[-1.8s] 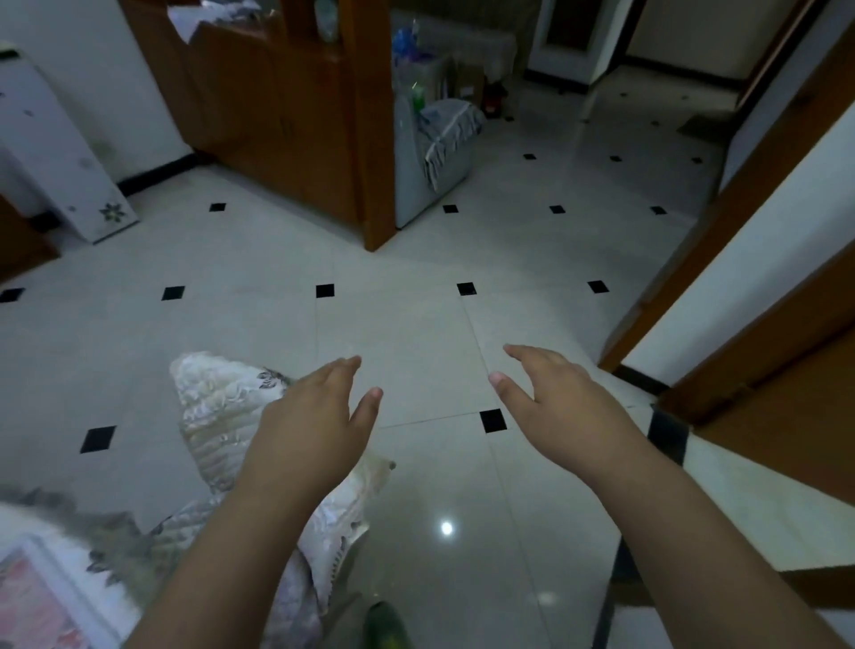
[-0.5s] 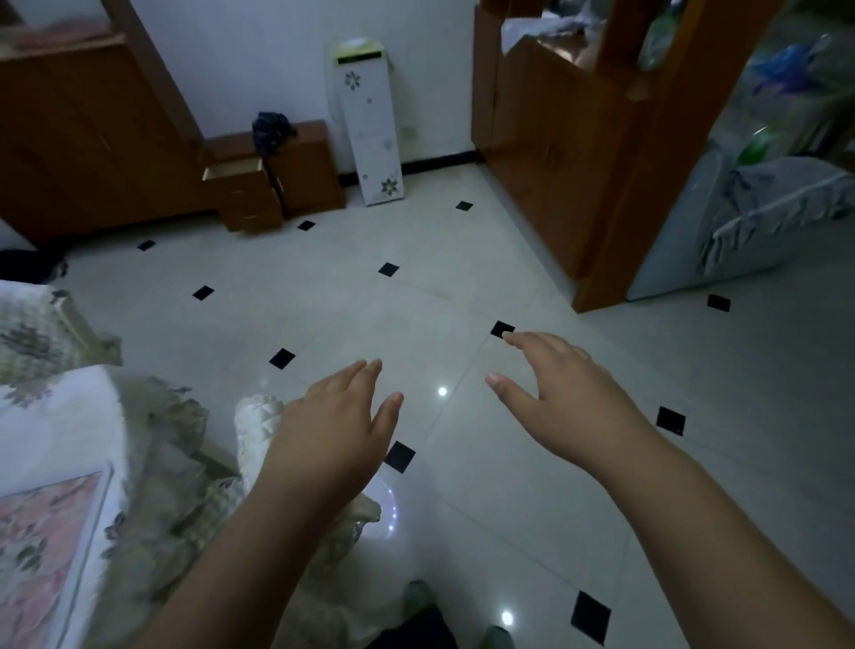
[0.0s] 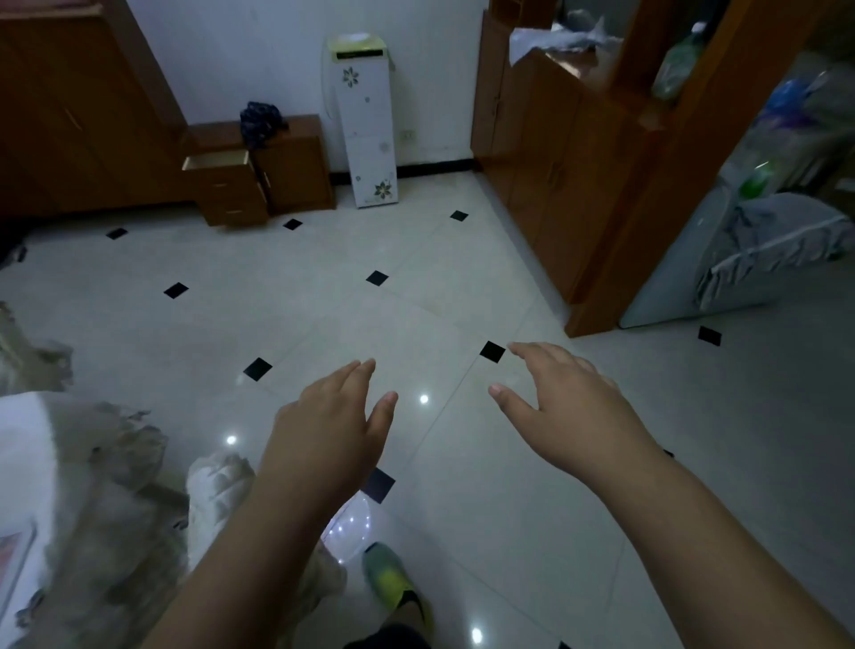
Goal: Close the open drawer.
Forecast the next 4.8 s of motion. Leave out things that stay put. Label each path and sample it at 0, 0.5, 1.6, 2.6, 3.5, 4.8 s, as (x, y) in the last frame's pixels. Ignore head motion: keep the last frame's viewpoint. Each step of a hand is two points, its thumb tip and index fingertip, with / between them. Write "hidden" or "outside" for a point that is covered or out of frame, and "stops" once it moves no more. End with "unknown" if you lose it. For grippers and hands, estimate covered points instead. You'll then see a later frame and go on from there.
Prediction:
left hand: (389, 396)/(370, 358) (289, 267)/(276, 251) (231, 153)/(209, 148) (126, 102)/(114, 102) (86, 71)/(70, 73) (97, 46)/(95, 48)
right hand: (494, 379)/(512, 338) (373, 251)/(391, 226) (279, 132)/(282, 121) (185, 92)/(194, 83) (131, 72)/(134, 67) (134, 50)/(147, 48)

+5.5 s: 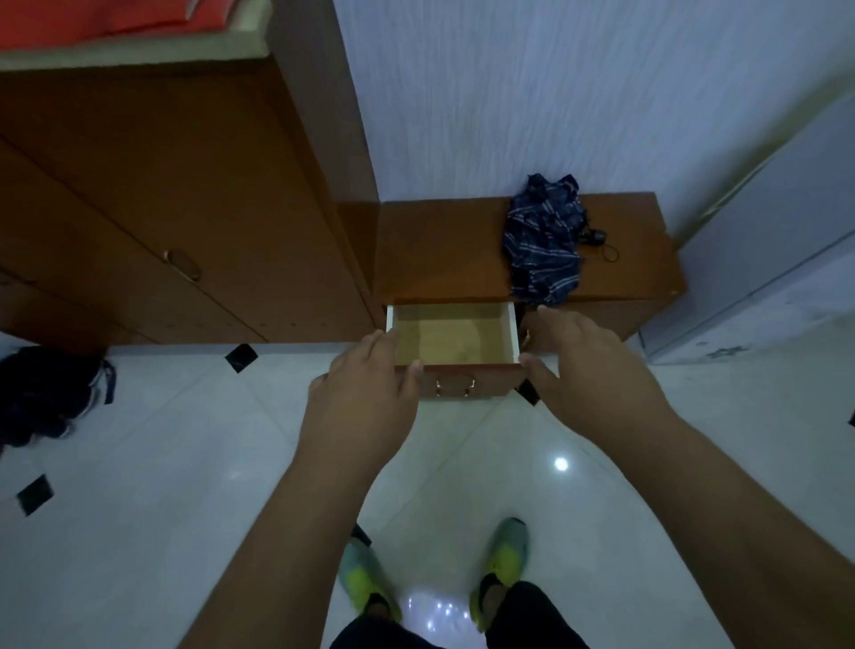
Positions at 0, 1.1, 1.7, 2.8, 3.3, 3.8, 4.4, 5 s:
wooden drawer with metal handle: (456, 361) (456, 361) (455, 355) (454, 334) (455, 323) stops
left hand: (416, 358)/(393, 324) (379, 384)/(403, 387) (426, 390)/(412, 363) (431, 371)/(422, 343) (431, 354)/(421, 328) (434, 347)/(422, 321) (417, 370)/(413, 359) (415, 393)/(412, 385)
right hand: (521, 358)/(539, 313) (513, 375)/(497, 383) (462, 391)/(484, 366) (455, 361)/(477, 336) (457, 347)/(477, 323) (458, 341)/(481, 318) (488, 354)/(485, 352) (481, 387)/(482, 379)

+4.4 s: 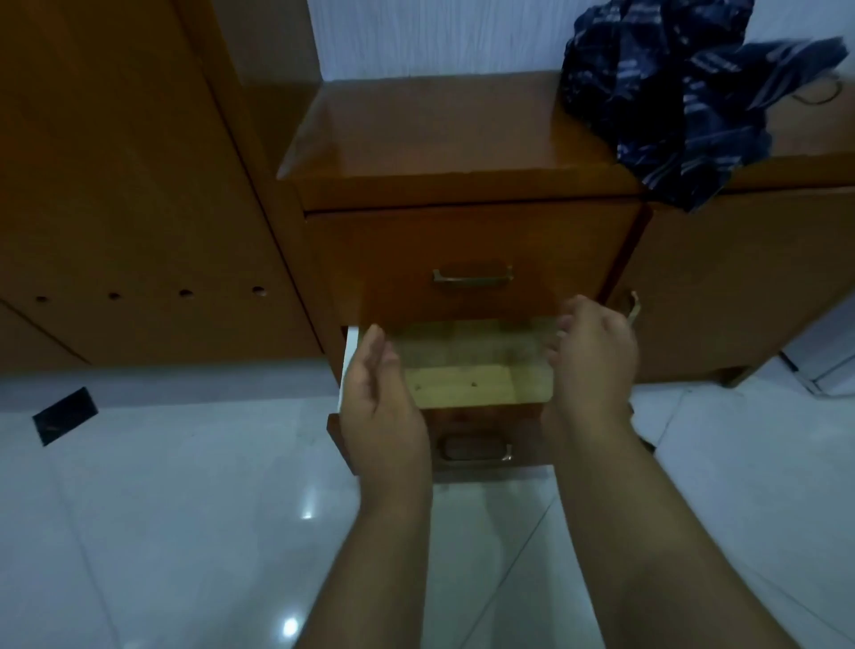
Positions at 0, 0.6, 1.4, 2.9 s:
wooden drawer with metal handle: (476, 418) (472, 420) (467, 378) (466, 355)
left hand: (386, 352)/(377, 323) (385, 444)/(379, 427) (410, 417)/(386, 370) (444, 292)/(420, 277)
right hand: (583, 305)/(570, 305) (552, 422)/(545, 409) (517, 409)/(527, 367) (489, 310)/(520, 270)

